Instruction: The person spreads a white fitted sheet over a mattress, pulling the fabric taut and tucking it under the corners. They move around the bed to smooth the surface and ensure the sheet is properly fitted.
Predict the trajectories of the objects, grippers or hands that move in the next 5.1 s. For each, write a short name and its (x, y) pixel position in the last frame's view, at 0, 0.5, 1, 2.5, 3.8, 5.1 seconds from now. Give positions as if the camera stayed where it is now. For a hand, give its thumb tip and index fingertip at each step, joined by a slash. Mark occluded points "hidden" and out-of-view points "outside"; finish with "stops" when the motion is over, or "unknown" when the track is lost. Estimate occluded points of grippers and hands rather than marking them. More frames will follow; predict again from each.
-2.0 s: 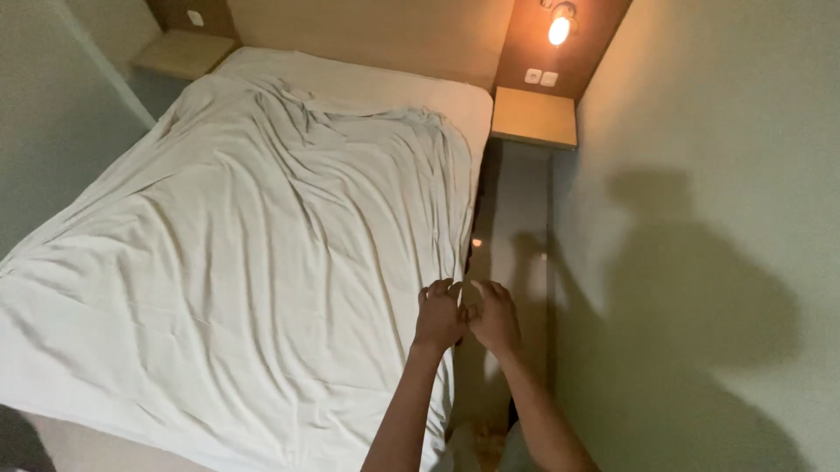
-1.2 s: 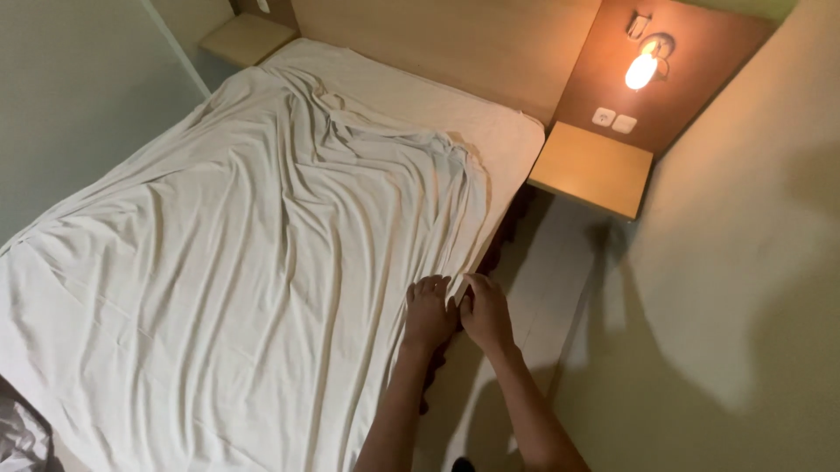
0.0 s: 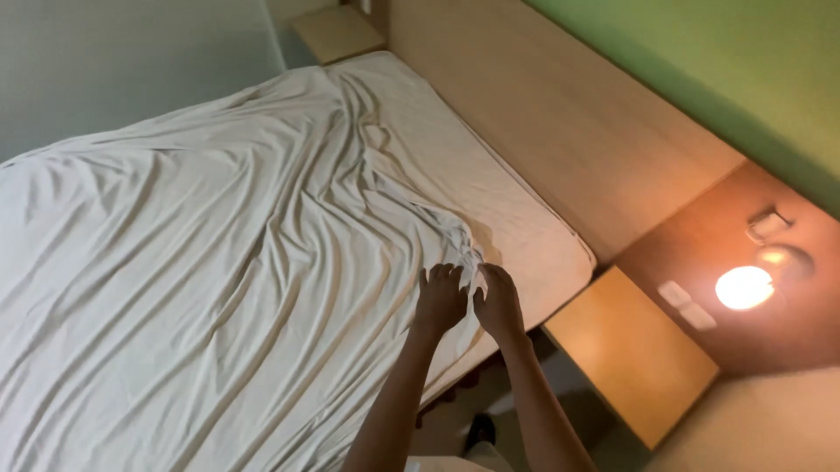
white fitted sheet: (210, 256) (210, 256) (210, 256) (210, 256) (315, 316) (319, 312)
left hand: (464, 293)/(458, 270) (475, 272)/(465, 251) (480, 263)/(469, 243) (485, 323)/(466, 306) (424, 303)/(414, 293) (435, 315)/(419, 301)
right hand: (480, 290)/(481, 266) (491, 259)/(486, 235) (497, 248)/(490, 226) (502, 304)/(490, 288) (429, 297)/(424, 287) (432, 304)/(423, 288)

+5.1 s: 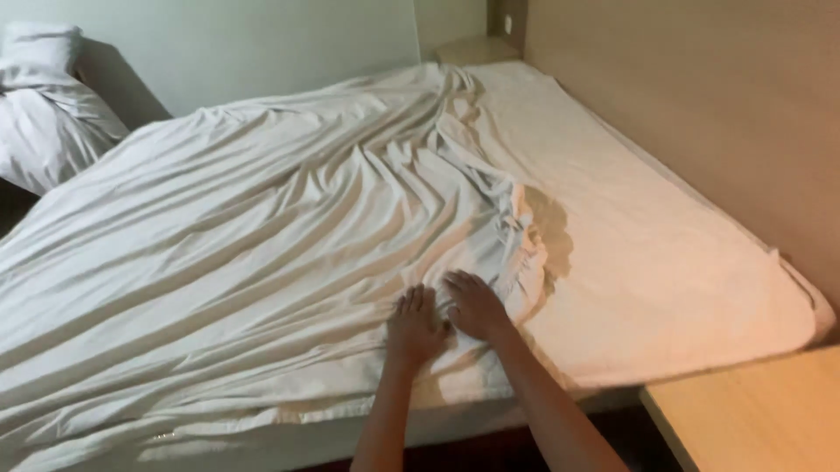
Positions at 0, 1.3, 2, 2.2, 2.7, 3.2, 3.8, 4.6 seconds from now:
white fitted sheet: (262, 223) (272, 233) (246, 246) (243, 239) (230, 247) (225, 246) (249, 238) (295, 225)
left hand: (446, 316)/(428, 285) (519, 340)/(507, 320) (368, 313)/(352, 297) (372, 317)/(354, 297) (386, 349)/(365, 322) (418, 366)/(386, 332) (470, 298)/(448, 271) (498, 321)/(496, 299)
right hand: (453, 304)/(447, 275) (529, 342)/(517, 315) (386, 325)/(370, 303) (386, 324)/(371, 306) (396, 355)/(382, 334) (429, 373)/(405, 349) (476, 293)/(473, 261) (507, 305)/(524, 275)

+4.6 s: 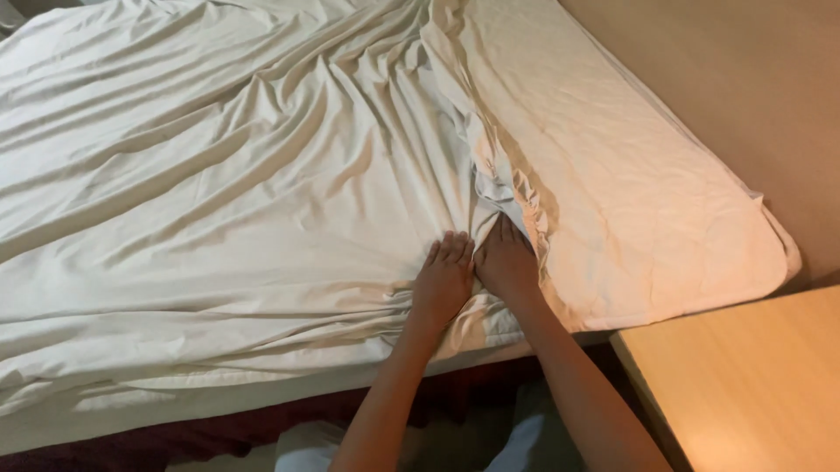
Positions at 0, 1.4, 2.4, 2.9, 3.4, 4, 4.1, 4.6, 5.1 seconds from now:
white fitted sheet: (236, 151) (341, 125) (308, 142) (292, 161) (307, 158) (334, 156) (326, 148) (316, 155) (256, 188)
left hand: (471, 264)/(470, 240) (570, 243)/(569, 204) (497, 222)/(482, 196) (488, 276)/(482, 239) (531, 230)/(511, 193) (552, 211)/(543, 184) (551, 210)/(542, 183) (561, 219)/(560, 205) (573, 222)/(554, 192)
right hand: (482, 246)/(501, 215) (572, 212)/(581, 193) (505, 223)/(500, 198) (492, 257)/(489, 229) (545, 205)/(553, 180) (556, 184)/(559, 173) (558, 183)/(562, 169) (582, 201)/(585, 193) (578, 210)/(581, 189)

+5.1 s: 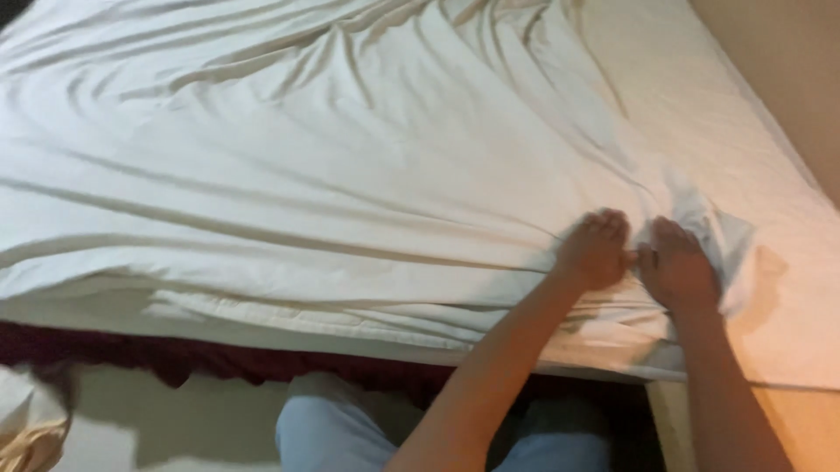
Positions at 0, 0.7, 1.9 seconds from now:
white fitted sheet: (308, 144) (286, 132) (319, 138)
left hand: (635, 257)/(623, 218) (615, 247)/(614, 221) (693, 306)/(676, 259)
right hand: (645, 245)/(656, 222) (634, 255)/(630, 236) (720, 277)/(724, 257)

